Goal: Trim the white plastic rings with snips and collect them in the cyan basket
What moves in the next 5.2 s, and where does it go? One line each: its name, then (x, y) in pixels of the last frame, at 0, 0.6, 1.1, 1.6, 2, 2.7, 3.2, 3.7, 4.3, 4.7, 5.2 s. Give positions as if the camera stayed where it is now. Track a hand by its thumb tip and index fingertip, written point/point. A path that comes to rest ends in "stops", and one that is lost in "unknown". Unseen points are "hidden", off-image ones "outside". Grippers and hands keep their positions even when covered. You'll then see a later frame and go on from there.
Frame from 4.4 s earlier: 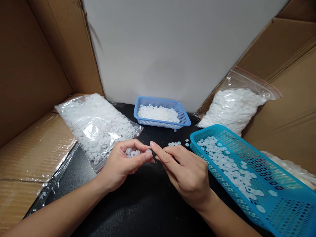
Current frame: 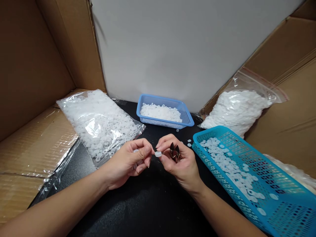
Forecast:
metal thread snips: (175, 153) (144, 145) (159, 144) (170, 150) (175, 152) (172, 153) (158, 146) (158, 149) (158, 154) (158, 154) (169, 143)
handful of white plastic rings: (136, 151) (117, 139) (125, 147) (130, 148) (136, 149) (137, 150) (132, 146) (133, 148) (135, 150) (136, 150) (136, 152)
white plastic ring: hidden hidden (145, 143) (153, 151) (152, 149) (153, 152) (149, 145) (151, 149) (153, 151) (153, 152) (154, 154)
left hand: (156, 143)/(149, 155) (124, 120)/(127, 121) (132, 124)/(133, 140) (158, 148)/(157, 154) (157, 146)/(151, 152) (159, 151)/(151, 153) (155, 143)/(154, 146) (158, 148)/(155, 149) (159, 151)/(158, 150) (159, 152)/(159, 150) (160, 155)/(158, 155)
right hand: (158, 154)/(158, 154) (140, 145)/(135, 144) (145, 144)/(146, 144) (154, 152)/(154, 152) (157, 148)/(158, 151) (158, 150)/(153, 138) (165, 151)/(156, 138) (164, 152)/(154, 140) (167, 153)/(155, 143) (169, 153)/(157, 138) (170, 156)/(154, 142)

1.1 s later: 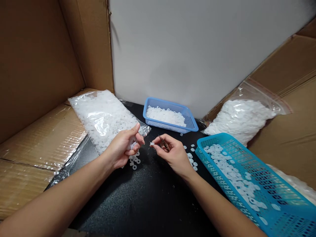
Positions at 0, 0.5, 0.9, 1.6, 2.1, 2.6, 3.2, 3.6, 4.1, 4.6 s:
metal thread snips: (165, 145) (177, 151) (182, 153) (180, 153) (167, 146) (166, 149) (166, 153) (168, 154) (177, 144) (186, 135)
handful of white plastic rings: (133, 145) (139, 146) (145, 148) (146, 148) (142, 144) (143, 146) (144, 148) stops
white plastic ring: (152, 144) (161, 151) (160, 149) (162, 152) (158, 144) (160, 148) (161, 151) stops
left hand: (141, 124)/(141, 139) (167, 148)/(164, 154) (166, 146)/(158, 152) (168, 150)/(159, 153) (164, 142)/(162, 146) (167, 147)/(163, 149) (168, 151)/(166, 150) (168, 151)/(166, 150) (169, 154)/(165, 155) (169, 155)/(172, 151)
right hand: (152, 144)/(152, 145) (162, 152)/(162, 152) (166, 148)/(165, 151) (166, 150)/(162, 138) (173, 151)/(166, 138) (172, 152)/(163, 139) (174, 154)/(164, 142) (176, 153)/(169, 138) (178, 156)/(165, 142) (186, 139)/(177, 128)

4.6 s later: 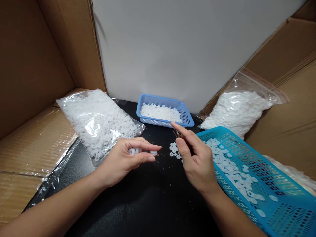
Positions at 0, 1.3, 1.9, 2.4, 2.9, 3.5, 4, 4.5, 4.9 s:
metal thread snips: (177, 134) (162, 142) (145, 151) (173, 149) (176, 154) (176, 160) (179, 159) (175, 163) (178, 162)
handful of white plastic rings: (134, 151) (114, 134) hidden hidden hidden (141, 154) (140, 153) stops
white plastic ring: hidden hidden (137, 154) (156, 150) (157, 154) (156, 158) (158, 157) (156, 159) (155, 155)
left hand: (160, 156)/(164, 151) (118, 113)/(122, 125) (125, 122)/(127, 122) (157, 146)/(155, 156) (162, 154)/(160, 156) (164, 161)/(157, 161) (162, 154)/(153, 160) (161, 155)/(157, 167) (161, 160)/(163, 149)
right hand: (177, 138)/(169, 126) (161, 144)/(152, 142) (138, 154)/(136, 154) (153, 152)/(156, 148) (155, 157)/(156, 147) (155, 158)/(154, 155) (157, 156)/(158, 156) (156, 160)/(158, 157) (157, 155)/(157, 154)

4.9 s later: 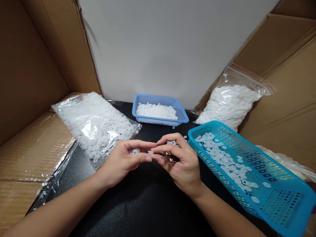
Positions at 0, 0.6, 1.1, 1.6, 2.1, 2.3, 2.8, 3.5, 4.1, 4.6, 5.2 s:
metal thread snips: (171, 157) (156, 148) (153, 149) (153, 153) (162, 141) (173, 152) (171, 149) (165, 148) (152, 148) (167, 148) (167, 154)
handful of white plastic rings: (135, 151) (129, 147) (129, 148) (130, 150) (129, 149) (131, 149) (133, 150) (125, 147) (118, 146) (124, 148) (132, 150)
white plastic ring: (151, 153) (145, 146) (147, 148) (148, 150) (147, 150) (149, 151) (152, 152) hidden hidden hidden hidden
white plastic ring: hidden hidden hidden hidden hidden hidden hidden hidden (141, 153) (150, 151) (150, 152)
left hand: (156, 156)/(158, 146) (149, 146)/(150, 143) (150, 147)/(151, 146) (152, 151)/(152, 151) (151, 153)/(152, 148) (154, 155)/(152, 145) (154, 155)/(150, 151) (141, 135)/(139, 141) (123, 118)/(118, 140) (153, 147)/(155, 155) (154, 146)/(149, 156)
right hand: (152, 153)/(152, 151) (157, 152)/(152, 135) (158, 152)/(150, 138) (160, 153)/(148, 143) (165, 144)/(156, 133) (157, 153)/(155, 143) (152, 153)/(155, 152) (151, 145)/(149, 154) (138, 153)/(143, 152) (146, 153)/(152, 152) (146, 153)/(149, 151)

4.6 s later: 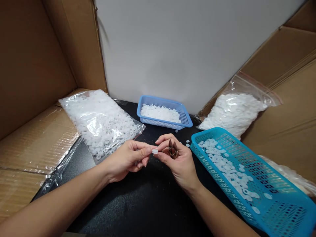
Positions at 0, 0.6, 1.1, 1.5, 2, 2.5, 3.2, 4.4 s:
metal thread snips: (173, 149) (172, 155) (176, 146) (173, 148) (171, 145) (175, 144) (165, 142) (170, 143)
handful of white plastic rings: (129, 146) (137, 149) (135, 145) hidden hidden hidden (135, 144) (135, 148)
white plastic ring: (155, 151) (155, 152) (158, 149) (155, 150) (156, 151) (155, 149) (151, 141) (154, 146)
left hand: (159, 148)/(160, 156) (161, 146)/(153, 157) (157, 143)/(151, 150) (157, 151)/(162, 144) (158, 152)/(158, 153) (155, 149)/(157, 148) (154, 141)/(151, 144) (157, 146)/(160, 145)
right hand: (151, 153)/(156, 153) (151, 153)/(154, 151) (156, 148)/(156, 148) (154, 150)/(154, 151) (157, 146)/(154, 155) (165, 143)/(163, 154) (164, 144)/(157, 133) (168, 144)/(165, 131)

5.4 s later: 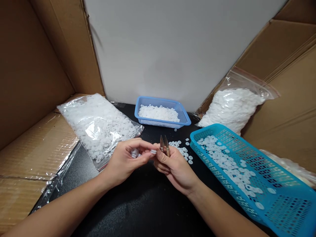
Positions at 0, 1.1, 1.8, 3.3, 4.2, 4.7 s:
metal thread snips: (164, 147) (153, 150) (149, 150) (169, 156) (170, 156) (171, 154)
handful of white plastic rings: (134, 153) hidden (124, 145) (136, 151) stops
white plastic ring: hidden hidden (141, 150) (152, 154) (152, 154) (152, 151)
left hand: (154, 153)/(159, 149) (133, 126)/(131, 123) (126, 124)/(126, 138) (156, 149)/(148, 159) (158, 152)/(148, 155) (157, 154)/(151, 152)
right hand: (154, 149)/(155, 157) (144, 151)/(143, 151) (141, 152)/(139, 149) (150, 154)/(149, 151) (150, 154)/(152, 153) (153, 151)/(152, 151)

